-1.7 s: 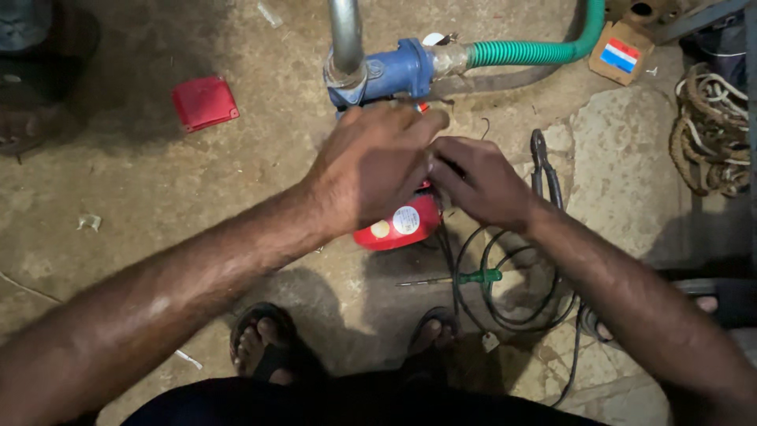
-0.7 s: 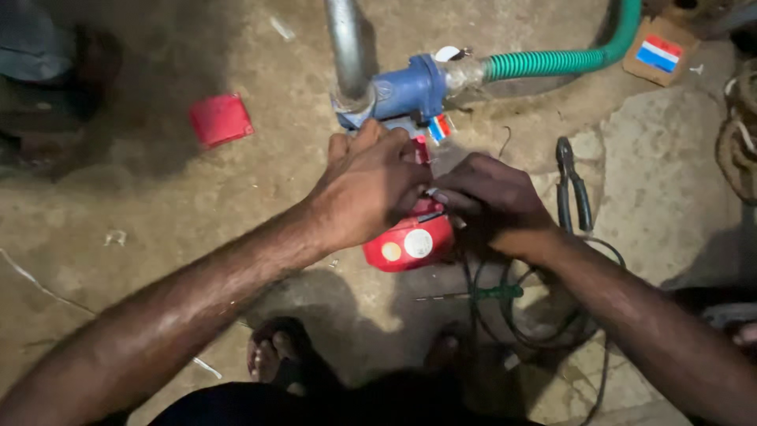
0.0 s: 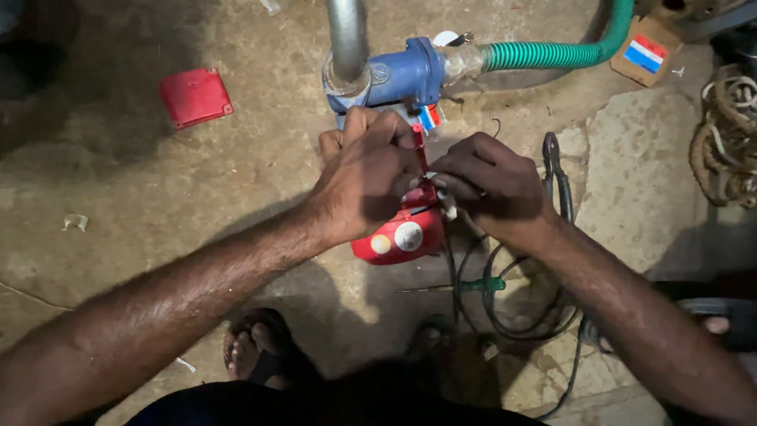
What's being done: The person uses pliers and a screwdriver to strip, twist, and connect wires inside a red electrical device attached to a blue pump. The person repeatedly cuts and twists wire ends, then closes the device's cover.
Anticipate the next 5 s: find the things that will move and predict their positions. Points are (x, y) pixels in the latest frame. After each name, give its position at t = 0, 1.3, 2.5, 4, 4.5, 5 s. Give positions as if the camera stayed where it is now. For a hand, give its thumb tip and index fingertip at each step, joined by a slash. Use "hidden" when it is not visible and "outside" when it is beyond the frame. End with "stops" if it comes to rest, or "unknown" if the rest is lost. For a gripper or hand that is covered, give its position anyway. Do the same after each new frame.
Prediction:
black-handled pliers: (556, 175) (556, 175) (556, 175) (462, 191) stops
bunch of thin wires with stripped ends: (421, 179) (420, 182) (426, 177) (441, 166) stops
left hand: (410, 192)/(412, 182) (417, 198)/(410, 183) (416, 193)/(422, 179) (434, 181)/(439, 168) stops
right hand: (440, 182)/(436, 169) (437, 184)/(445, 171) (498, 202)/(508, 183) (449, 224)/(446, 214) (477, 234)/(446, 216) (459, 211)/(464, 199)

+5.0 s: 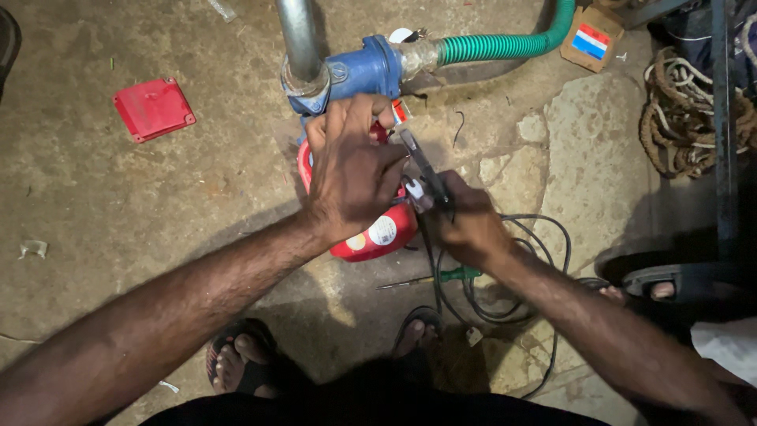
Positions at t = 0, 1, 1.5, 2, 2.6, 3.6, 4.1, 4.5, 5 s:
black-handled pliers: (431, 178) (431, 174) (431, 178) (432, 171) (428, 173) (434, 174) (455, 176) (453, 169) (478, 168)
right hand: (429, 201)/(433, 190) (429, 220)/(426, 212) (427, 212)/(416, 209) (433, 213)/(419, 197) (425, 202)/(423, 206) (428, 198)/(421, 200) (466, 197)/(461, 142) (478, 180)/(465, 132) (494, 203)/(480, 198)

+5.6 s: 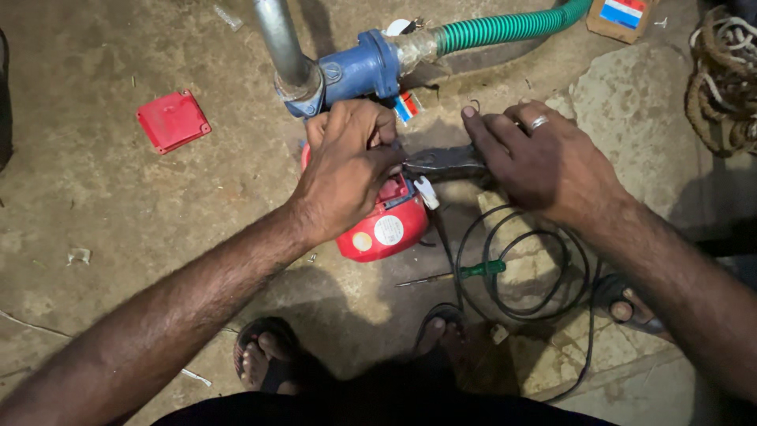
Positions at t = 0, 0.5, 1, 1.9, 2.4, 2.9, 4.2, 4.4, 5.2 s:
black-handled pliers: (459, 163) (487, 184) (512, 145) (516, 158) stops
bunch of thin wires with stripped ends: (401, 164) (403, 165) (401, 159) (389, 152) (375, 160) (375, 160) (400, 162) (399, 161) (392, 167)
left hand: (393, 179)/(400, 163) (386, 178)/(402, 163) (392, 178)/(399, 157) (388, 170)/(389, 149) (307, 126)/(321, 110) (297, 134)/(312, 122) (389, 179)/(384, 162) (391, 179)/(387, 164) (394, 186)/(374, 162)
right hand: (494, 168)/(471, 106) (495, 196)/(504, 223) (508, 170)/(524, 129) (476, 178)/(478, 171) (496, 180)/(489, 170) (649, 146)/(648, 136) (424, 170)/(421, 153) (420, 167)/(418, 148) (407, 164)/(411, 160)

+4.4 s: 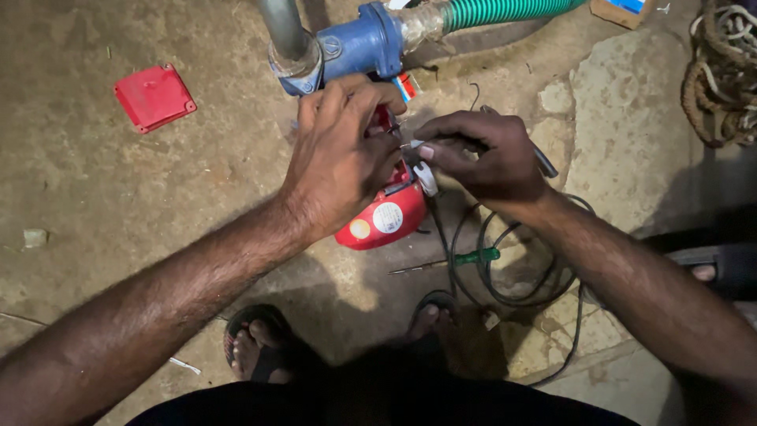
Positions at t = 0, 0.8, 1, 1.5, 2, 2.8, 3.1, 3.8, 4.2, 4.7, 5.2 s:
right hand: (424, 152)/(421, 132) (410, 149)/(413, 145) (410, 147)/(415, 141) (415, 149)/(421, 142) (416, 145)/(417, 139) (411, 154)/(412, 141) (409, 158)/(403, 142) (407, 152)/(414, 152) (432, 173)/(418, 145) (411, 138)/(410, 163) (418, 165)/(411, 147)

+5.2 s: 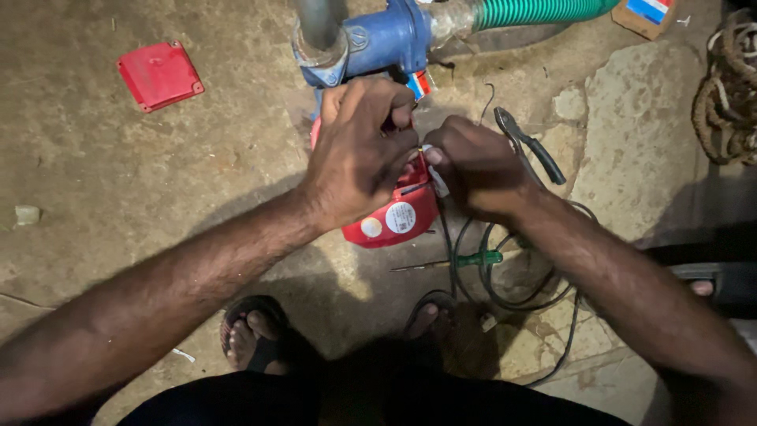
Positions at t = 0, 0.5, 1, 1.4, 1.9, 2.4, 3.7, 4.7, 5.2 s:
bunch of thin wires with stripped ends: (418, 150) (417, 148) (418, 149) (417, 148) (416, 147) (418, 149) (411, 158) (418, 133) (422, 134)
left hand: (405, 162)/(405, 150) (405, 161)/(407, 145) (405, 167)/(403, 152) (399, 160)/(404, 150) (410, 163)/(403, 151) (408, 162)/(403, 154) (393, 180)/(405, 149) (414, 136)/(417, 117) (415, 147)/(419, 133)
right hand: (437, 166)/(431, 147) (433, 129)/(428, 167) (449, 186)/(430, 143) (430, 133)/(440, 158) (439, 128)/(441, 166) (423, 154)/(427, 139) (459, 136)/(445, 145) (444, 147)/(436, 120) (487, 104)/(488, 105)

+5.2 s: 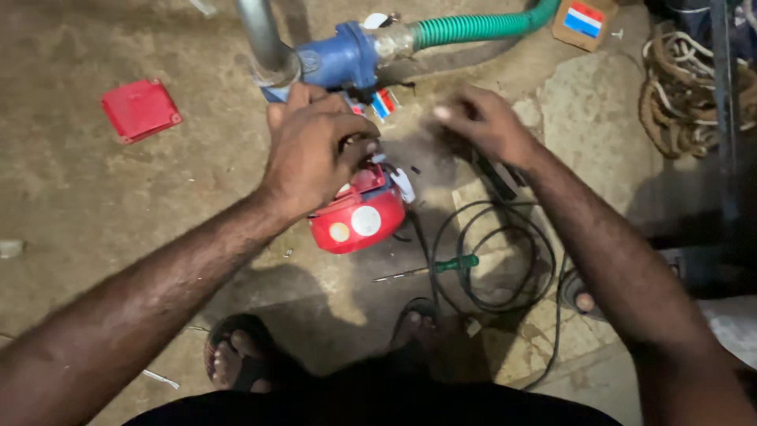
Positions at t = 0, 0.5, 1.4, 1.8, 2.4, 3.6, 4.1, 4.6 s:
black-handled pliers: (497, 175) (474, 170) (402, 160) (402, 157) (459, 144) (486, 164) hidden hidden
small white wire connector cap: hidden hidden hidden hidden hidden hidden (417, 132) (381, 134)
right hand: (434, 112)/(439, 114) (461, 178)/(466, 174) (399, 187)/(402, 180) (395, 184)/(407, 187) (457, 167)/(456, 155) (395, 182)/(375, 190) (429, 134)/(425, 125) (389, 134)/(387, 122)

